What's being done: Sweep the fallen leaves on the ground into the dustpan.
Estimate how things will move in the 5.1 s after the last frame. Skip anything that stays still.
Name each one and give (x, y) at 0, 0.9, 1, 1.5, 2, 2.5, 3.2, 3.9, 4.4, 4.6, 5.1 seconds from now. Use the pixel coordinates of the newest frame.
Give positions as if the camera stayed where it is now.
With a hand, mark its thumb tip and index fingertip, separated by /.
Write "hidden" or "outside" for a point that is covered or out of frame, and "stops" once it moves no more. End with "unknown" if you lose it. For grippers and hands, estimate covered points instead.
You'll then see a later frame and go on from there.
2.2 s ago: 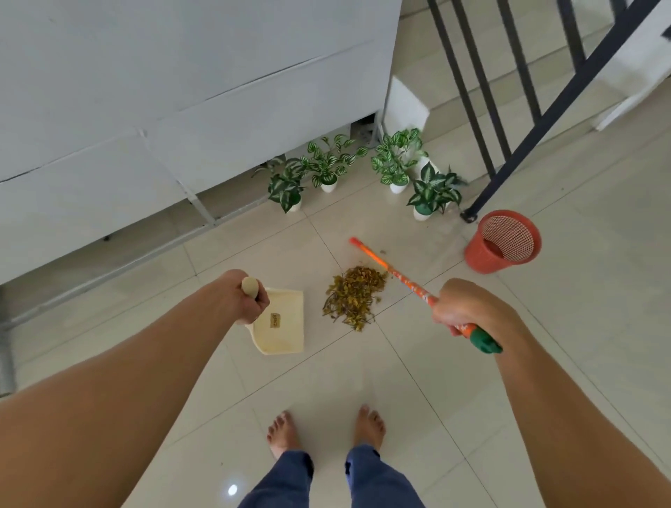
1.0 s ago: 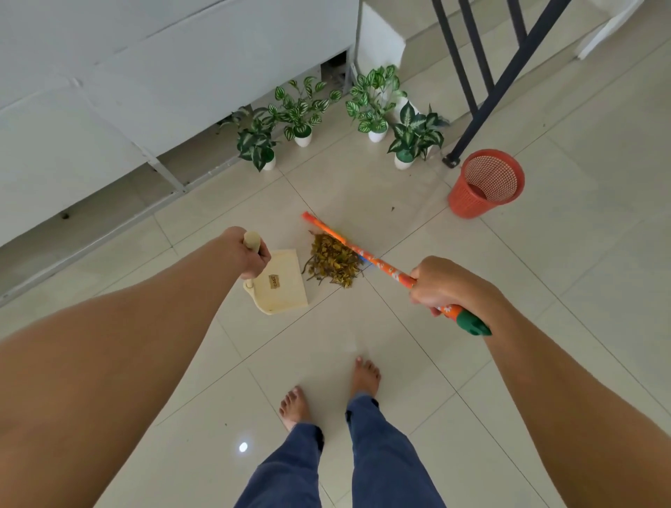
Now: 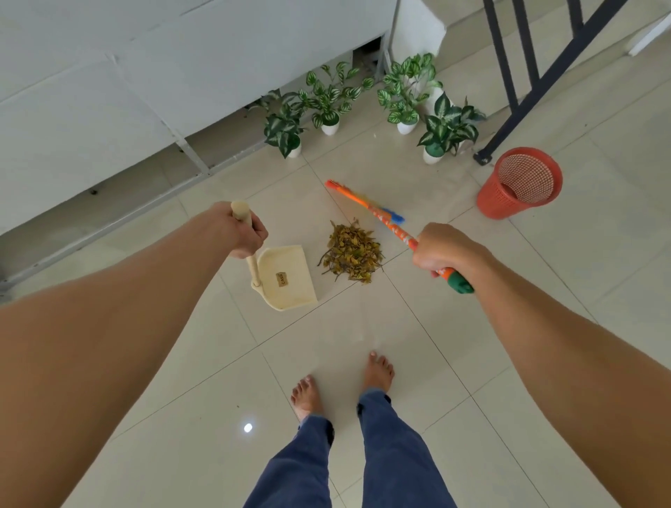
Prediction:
orange broom with multicolored bristles: (390, 225) (352, 298) (353, 300) (355, 317) (370, 311) (318, 309) (312, 309) (272, 307) (281, 274) (291, 259) (249, 232)
cream long-handled dustpan: (281, 278) (261, 294) (259, 296) (263, 304) (264, 306) (261, 307) (253, 304) (239, 298) (224, 303) (218, 293) (187, 320)
pile of dry fallen leaves: (352, 251) (323, 285) (320, 288) (319, 295) (312, 303) (280, 312) (263, 313) (239, 307) (241, 302) (235, 291) (203, 314)
left hand: (326, 373)/(309, 355) (302, 376)/(298, 357) (302, 378)/(298, 359) (302, 392)/(298, 372) (310, 408)/(298, 384) (304, 404)/(296, 380) (292, 400)/(288, 378) (282, 392)/(279, 370) (266, 390)/(264, 367) (246, 383)/(241, 363) (232, 395)/(225, 377)
right hand: (422, 255)/(424, 257) (415, 362)/(409, 348) (417, 373)/(408, 354) (397, 372)/(392, 367) (403, 358)/(400, 355) (376, 367)/(360, 346) (345, 353)/(341, 347) (307, 352)/(304, 347) (333, 321)/(329, 315) (337, 291)/(333, 289) (292, 246)/(293, 249)

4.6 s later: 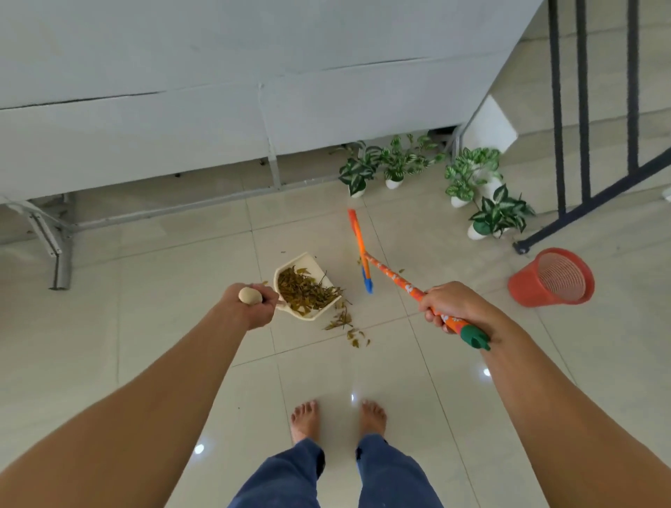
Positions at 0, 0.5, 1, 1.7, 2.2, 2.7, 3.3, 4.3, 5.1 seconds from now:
orange broom with multicolored bristles: (391, 274) (360, 244) (325, 268) (367, 307) (382, 372) (403, 376) (406, 337) (524, 287) (448, 304)
cream long-handled dustpan: (301, 287) (276, 300) (251, 348) (253, 363) (268, 366) (267, 398) (299, 364) (395, 315) (338, 318)
pile of dry fallen leaves: (305, 291) (281, 302) (257, 348) (258, 363) (273, 370) (273, 402) (303, 367) (398, 318) (342, 320)
left hand: (304, 371)/(299, 354) (297, 376)/(288, 360) (194, 415)/(204, 402) (287, 497)/(290, 503) (303, 484)/(289, 482) (350, 490)/(338, 481) (344, 463)/(327, 464) (360, 294)/(359, 297) (351, 390)/(336, 381)
right hand: (424, 311)/(419, 308) (390, 266)/(390, 268) (340, 277)/(334, 275) (386, 314)/(379, 310) (438, 391)/(435, 391) (449, 399)/(449, 400) (431, 354)/(425, 352) (539, 315)/(525, 308) (485, 333)/(482, 333)

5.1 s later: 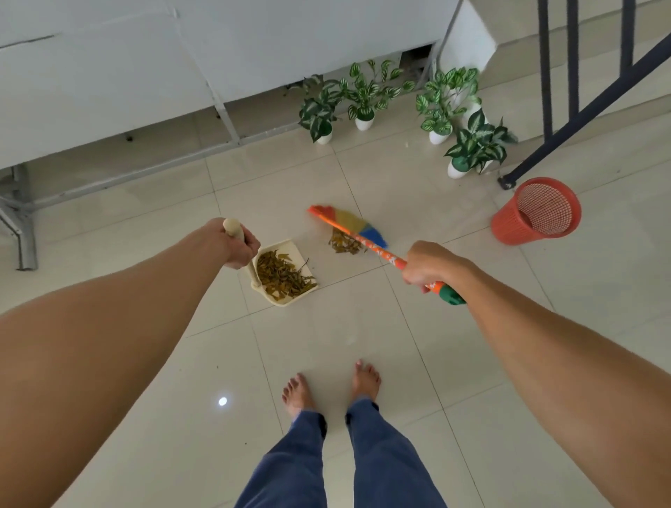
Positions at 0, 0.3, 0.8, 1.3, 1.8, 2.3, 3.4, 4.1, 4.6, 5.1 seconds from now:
orange broom with multicolored bristles: (374, 247) (380, 249) (337, 261) (309, 273) (298, 288) (317, 279) (258, 293) (293, 314) (287, 318) (257, 343)
cream long-handled dustpan: (278, 273) (274, 272) (267, 273) (268, 274) (263, 278) (243, 299) (222, 305) (219, 319) (225, 339) (224, 341)
pile of dry fallen leaves: (282, 275) (277, 274) (272, 275) (271, 276) (266, 280) (246, 298) (225, 306) (223, 319) (229, 340) (226, 342)
left hand: (292, 345)/(281, 338) (303, 368)/(293, 352) (293, 370)/(288, 355) (295, 373)/(290, 358) (290, 374)/(287, 359) (274, 382)/(273, 364) (280, 393)/(273, 372) (274, 399)/(270, 379) (281, 404)/(276, 386) (277, 406)/(272, 389)
right hand: (413, 275)/(413, 276) (415, 292)/(410, 292) (393, 309)/(379, 295) (357, 322)/(345, 305) (344, 335)/(333, 319) (353, 327)/(350, 324) (312, 334)/(301, 320) (331, 353)/(333, 347) (344, 364)/(335, 353) (320, 375)/(316, 359)

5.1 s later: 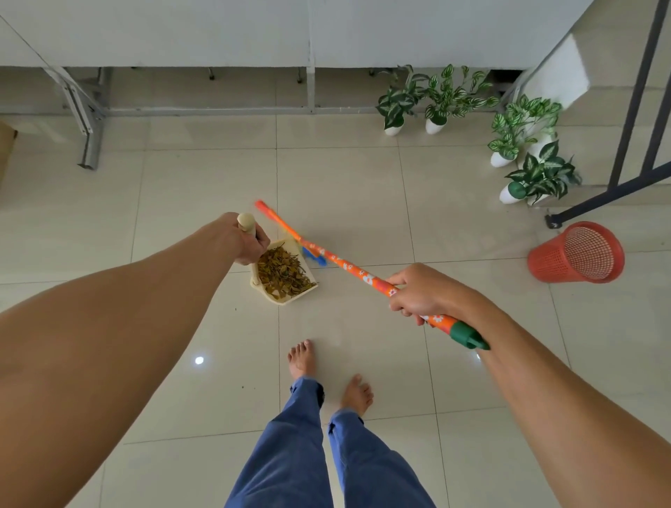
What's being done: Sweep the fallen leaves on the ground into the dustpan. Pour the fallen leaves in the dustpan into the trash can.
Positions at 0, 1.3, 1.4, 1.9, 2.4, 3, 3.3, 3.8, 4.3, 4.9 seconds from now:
orange broom with multicolored bristles: (342, 264) (330, 254) (337, 250) (346, 251) (473, 247) outside outside outside outside outside
cream long-handled dustpan: (280, 270) (266, 287) (267, 287) (274, 281) (364, 224) (664, 284) outside outside outside outside
pile of dry fallen leaves: (282, 272) (269, 288) (270, 288) (272, 280) (345, 215) (530, 232) (614, 256) outside (660, 225) (641, 242)
left hand: (314, 342)/(310, 329) (312, 342)/(307, 328) (312, 342)/(306, 328) (304, 331)/(304, 313) (308, 206)/(308, 198) (609, 210)/(621, 208) outside outside outside outside
right hand: (398, 305)/(388, 295) (383, 287)/(371, 281) (382, 286)/(373, 282) (382, 289)/(380, 287) (497, 304)/(490, 305) outside outside outside outside outside

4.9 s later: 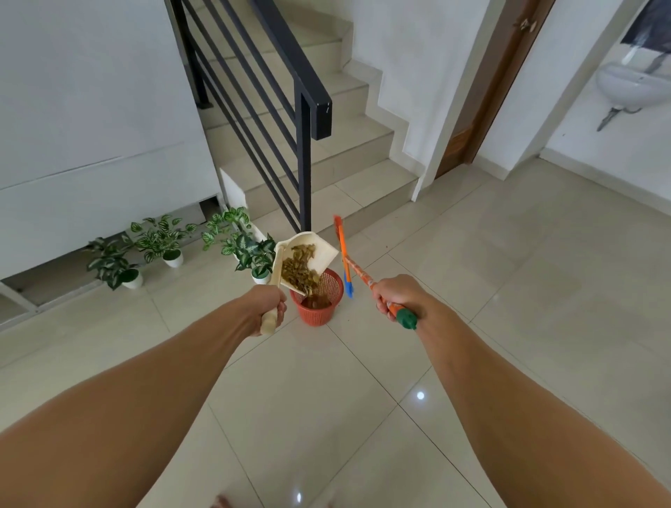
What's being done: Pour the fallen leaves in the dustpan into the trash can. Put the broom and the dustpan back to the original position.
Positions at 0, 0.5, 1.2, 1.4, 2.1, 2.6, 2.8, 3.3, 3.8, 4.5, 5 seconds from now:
orange broom with multicolored bristles: (362, 273) (360, 274) (326, 292) (280, 319) outside outside outside outside outside outside outside
cream long-handled dustpan: (300, 264) (300, 260) (247, 281) (190, 318) outside outside outside outside outside outside outside
pile of dry fallen leaves: (302, 273) (313, 306) (313, 306) (313, 306) hidden hidden hidden hidden hidden hidden hidden
left hand: (282, 303)/(282, 300) (282, 303)/(285, 303) (224, 318)/(223, 319) (161, 353)/(158, 353) outside outside outside outside outside outside outside
right hand: (380, 299)/(374, 297) (379, 301)/(373, 299) (349, 316)/(342, 313) (298, 337)/(290, 336) outside outside outside outside outside outside outside

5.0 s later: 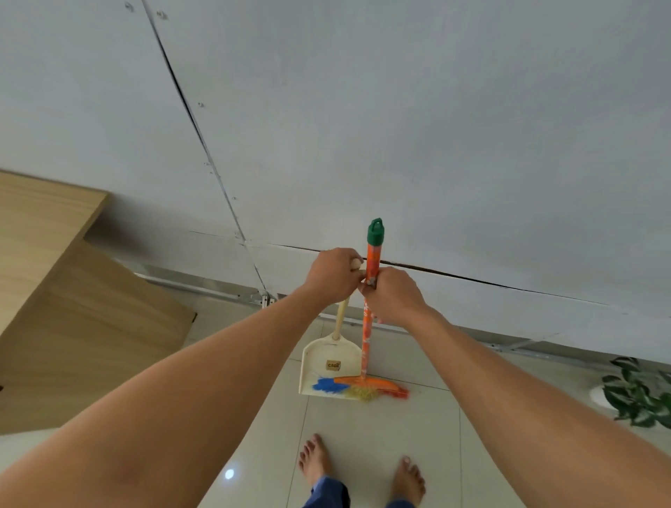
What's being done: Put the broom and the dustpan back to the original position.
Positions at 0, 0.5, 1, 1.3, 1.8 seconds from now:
orange broom with multicolored bristles: (367, 330) (346, 313) (347, 299) stops
cream long-handled dustpan: (332, 361) (325, 339) (330, 320) (326, 322) (325, 324)
left hand: (360, 268)/(356, 266) (342, 240)/(337, 236) (328, 228)/(335, 231) (344, 230)/(341, 223) (333, 232)/(338, 221)
right hand: (361, 280)/(363, 290) (342, 264)/(349, 273) (349, 247)/(349, 252) (351, 248)/(351, 252) (349, 247)/(355, 242)

